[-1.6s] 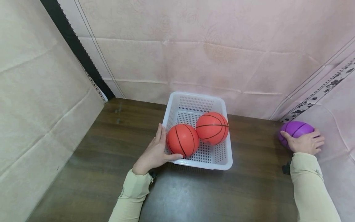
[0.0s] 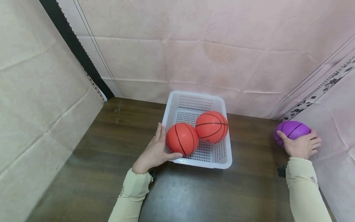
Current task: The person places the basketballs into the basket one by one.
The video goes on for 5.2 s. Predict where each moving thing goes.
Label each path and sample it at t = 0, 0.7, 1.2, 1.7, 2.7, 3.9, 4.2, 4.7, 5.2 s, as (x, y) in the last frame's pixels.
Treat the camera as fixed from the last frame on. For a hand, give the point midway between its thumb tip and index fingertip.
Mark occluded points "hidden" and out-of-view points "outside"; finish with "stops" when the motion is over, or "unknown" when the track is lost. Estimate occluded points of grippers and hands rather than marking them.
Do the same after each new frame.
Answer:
purple basketball: (292, 134) (290, 131) (286, 129) (282, 126) (272, 124) (239, 133) (231, 137) (210, 143) (210, 143)
right hand: (295, 130) (291, 126) (288, 125) (283, 122) (274, 122) (240, 134) (233, 137) (214, 140) (216, 139)

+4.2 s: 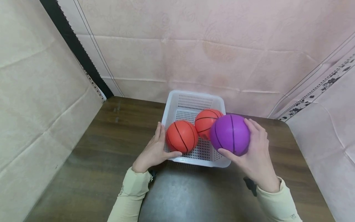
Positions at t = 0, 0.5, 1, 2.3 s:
purple basketball: (230, 136) (209, 142) (209, 142) (205, 143)
right hand: (232, 136) (213, 139) (215, 138) (210, 153)

